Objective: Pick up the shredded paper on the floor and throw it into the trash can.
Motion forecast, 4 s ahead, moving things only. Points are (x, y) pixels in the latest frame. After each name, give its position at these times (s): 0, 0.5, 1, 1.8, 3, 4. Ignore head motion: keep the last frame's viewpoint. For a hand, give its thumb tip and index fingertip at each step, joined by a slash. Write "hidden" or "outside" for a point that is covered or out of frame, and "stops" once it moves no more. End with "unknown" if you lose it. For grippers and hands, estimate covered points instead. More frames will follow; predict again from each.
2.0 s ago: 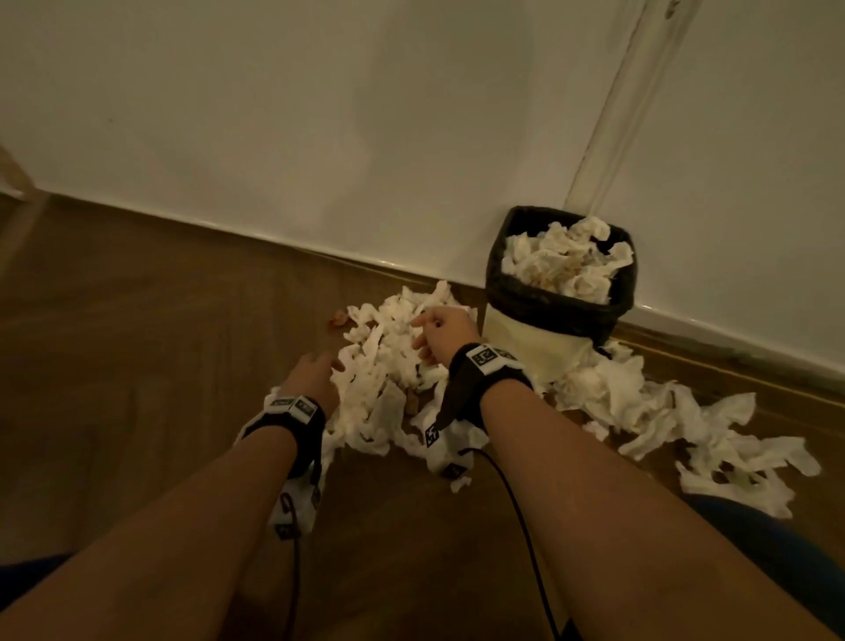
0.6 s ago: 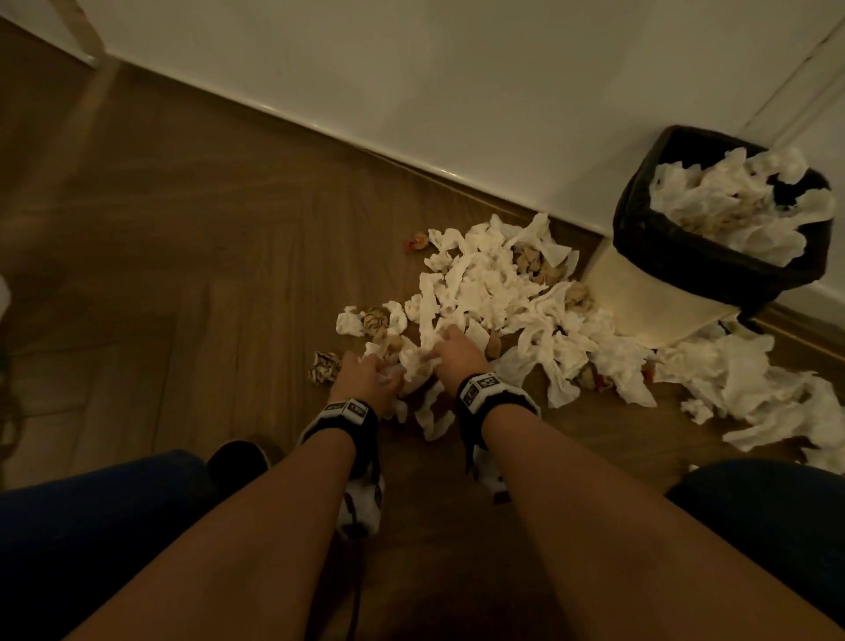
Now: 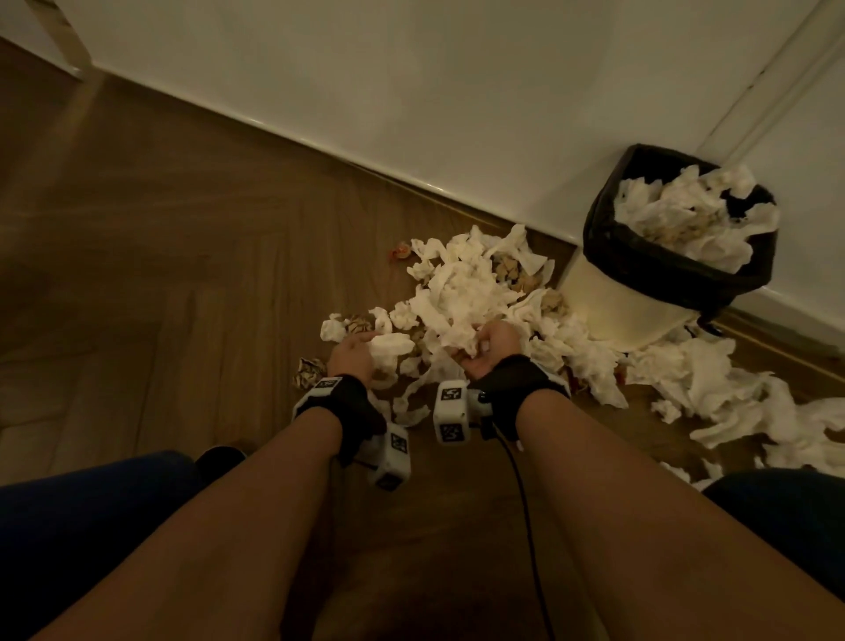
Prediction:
handful of white paper scraps: (389, 348) (393, 317) (476, 193) (831, 138) (790, 188) (721, 179)
handful of crumpled white paper: (465, 344) (485, 309) (650, 178) outside outside outside
left hand: (364, 338)/(370, 334) (396, 317)/(395, 316) (496, 197)/(521, 182) outside outside (741, 57)/(769, 140)
right hand: (470, 336)/(455, 319) (482, 307)/(470, 294) (694, 163)/(683, 133) outside outside outside

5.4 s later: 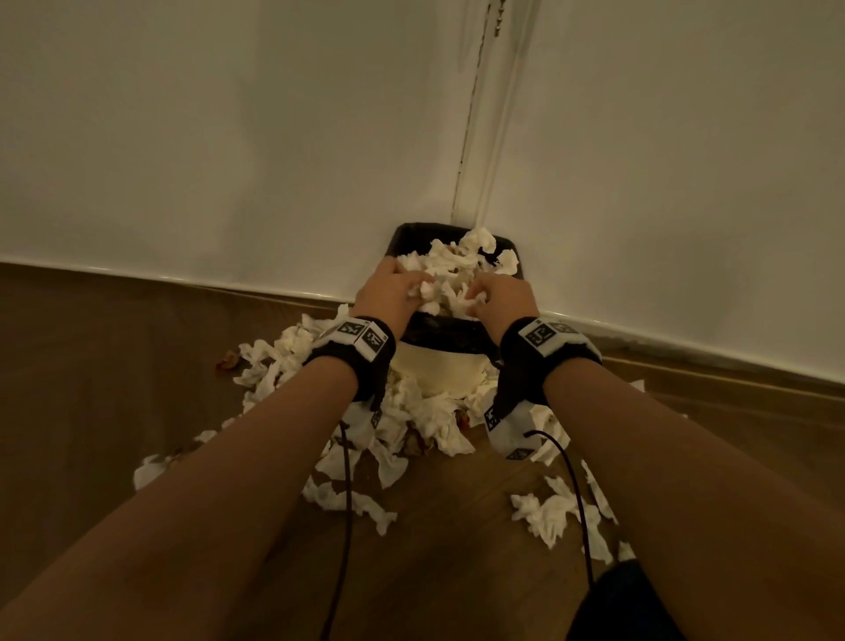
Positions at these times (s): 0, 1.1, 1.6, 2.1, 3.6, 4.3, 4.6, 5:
small white paper scrap: hidden hidden hidden hidden (248, 487) (364, 311) (421, 256) (432, 278)
twisted white paper strip: (351, 502) (351, 502) (351, 502) hidden (374, 455) (437, 304) (495, 269) (478, 290)
left hand: (424, 291)/(428, 277) (414, 282)/(422, 277) (276, 396)/(294, 383) (276, 525)/(248, 471) (285, 498)/(266, 521) (354, 323)/(370, 306) (421, 264)/(430, 246) (425, 295)/(440, 291)
right hand: (474, 299)/(469, 296) (441, 280)/(449, 276) (322, 392)/(323, 390) (295, 529)/(280, 503) (366, 459)/(369, 460) (441, 304)/(417, 305) (499, 274)/(488, 256) (470, 307)/(469, 310)

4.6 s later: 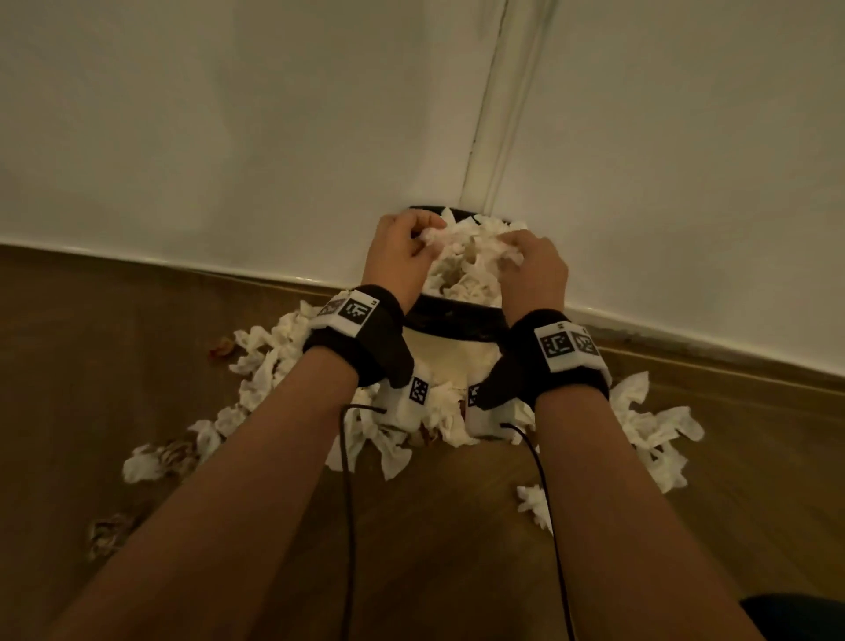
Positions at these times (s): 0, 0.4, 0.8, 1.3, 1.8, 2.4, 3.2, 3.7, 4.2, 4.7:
small white paper scrap: (433, 238) (441, 263) hidden hidden hidden hidden hidden hidden hidden hidden
twisted white paper strip: (508, 254) (489, 276) hidden hidden hidden hidden hidden hidden hidden hidden
white tissue piece: hidden hidden hidden hidden (303, 448) (303, 461) (285, 395) (381, 231) (445, 247) hidden
crumpled white paper strip: hidden hidden hidden hidden (335, 448) (342, 459) (356, 393) (485, 223) (492, 264) hidden
left hand: (433, 246)/(443, 227) (434, 280)/(450, 276) (385, 298)/(406, 280) (295, 421)/(293, 397) (289, 466)/(298, 459) (304, 472)/(285, 442) (295, 392)/(289, 395) (377, 232)/(374, 234) (442, 254)/(449, 243) (441, 289)/(439, 292)
right hand: (514, 259)/(501, 240) (481, 293)/(479, 297) (475, 279)/(476, 280) (339, 364)/(339, 352) (342, 458)/(341, 440) (348, 456)/(349, 456) (364, 386)/(354, 380) (497, 218)/(494, 201) (502, 271)/(506, 260) (454, 280)/(453, 319)

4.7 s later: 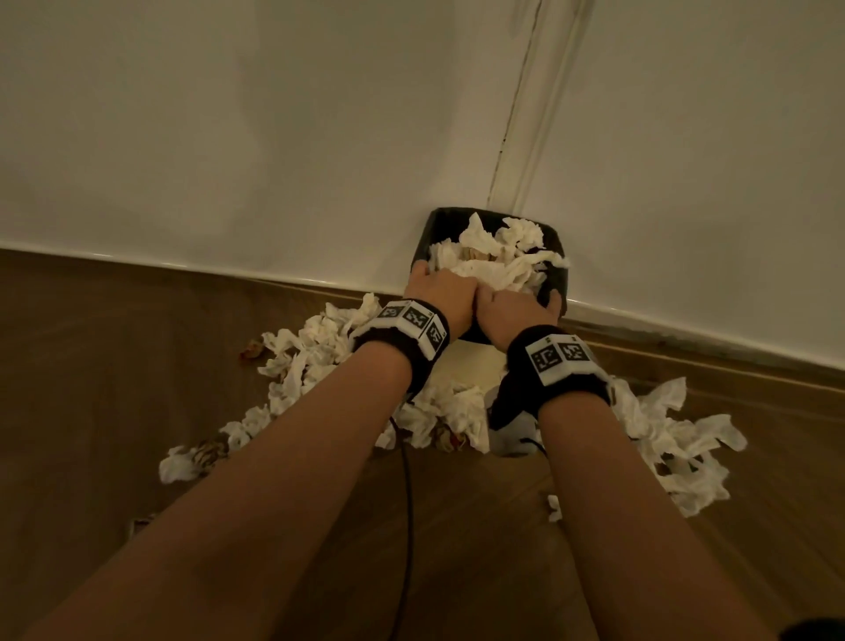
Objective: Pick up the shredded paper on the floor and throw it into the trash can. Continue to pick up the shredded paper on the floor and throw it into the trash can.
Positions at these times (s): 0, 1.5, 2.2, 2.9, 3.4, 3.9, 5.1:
small white paper wad: (177, 465) hidden (202, 453) (450, 232) (494, 220) hidden hidden
brown and white paper wad: (210, 452) (212, 450) (236, 452) (504, 264) (542, 256) (511, 270) hidden
left hand: (472, 293)/(469, 296) (197, 488)/(189, 474) (212, 448)/(199, 472) (478, 278)/(435, 242) (499, 236)/(496, 225) (481, 271)/(468, 250) (485, 294)/(474, 298)
right hand: (485, 284)/(484, 324) (209, 496)/(187, 456) (233, 462)/(231, 456) (529, 279)/(502, 274) (551, 275)/(534, 259) (503, 287)/(497, 276) (471, 328)/(477, 320)

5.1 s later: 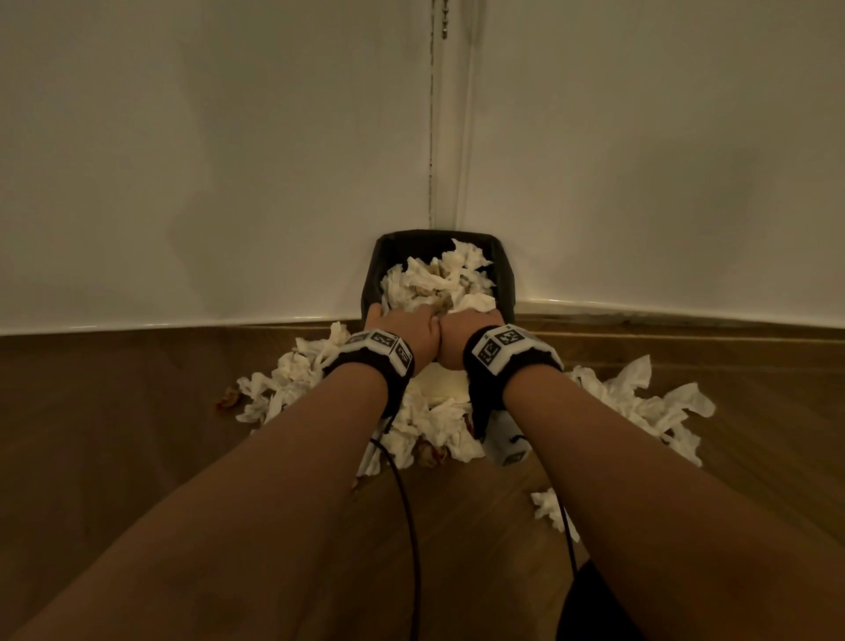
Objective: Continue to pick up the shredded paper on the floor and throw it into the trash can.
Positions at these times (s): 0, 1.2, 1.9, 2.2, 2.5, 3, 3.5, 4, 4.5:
small white paper scrap: hidden hidden (292, 550) (270, 490) (252, 412) (359, 293) hidden hidden hidden
reddish-brown paper scrap: hidden hidden (311, 480) (298, 448) (290, 373) (399, 257) hidden hidden hidden
left hand: (433, 318)/(426, 321) (324, 568)/(330, 532) (296, 543)/(293, 534) (280, 486)/(280, 476) (277, 400)/(280, 394) (372, 284)/(371, 277) (438, 307)/(435, 298) (416, 314)/(433, 284) (300, 336)/(317, 309)
right hand: (427, 350)/(434, 340) (310, 479)/(295, 466) (305, 479)/(312, 477) (299, 450)/(290, 438) (286, 387)/(281, 368) (390, 266)/(396, 243) (466, 293)/(473, 265) (444, 301)/(442, 262) (331, 320)/(326, 319)

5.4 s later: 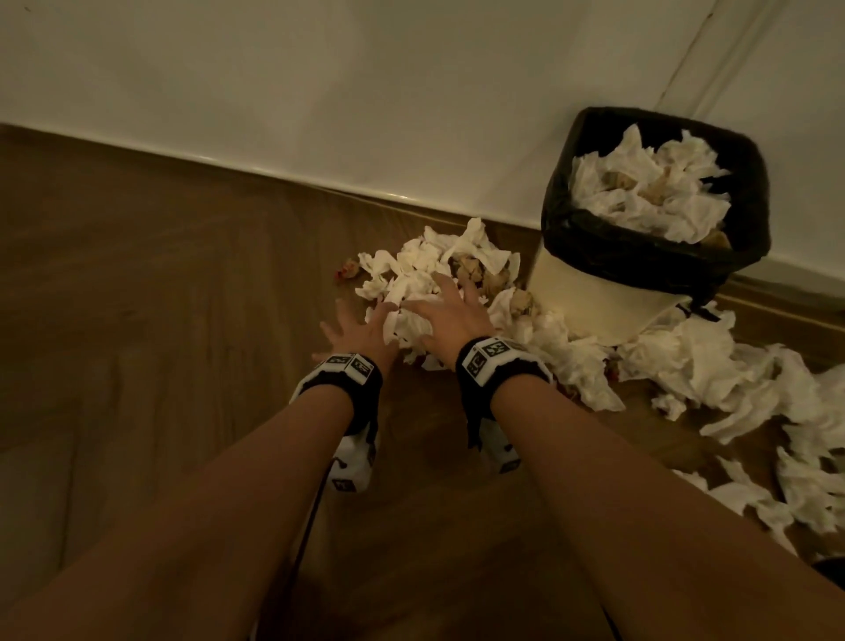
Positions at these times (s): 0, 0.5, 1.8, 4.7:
large clump of white paper: (407, 321) (407, 337) (435, 186) (629, 215)
left hand: (393, 343)/(392, 310) (380, 364)/(380, 352) (406, 210)/(407, 178) (639, 207)/(629, 199)
right hand: (422, 333)/(401, 302) (437, 340)/(433, 329) (480, 179)/(474, 165) (646, 206)/(650, 196)

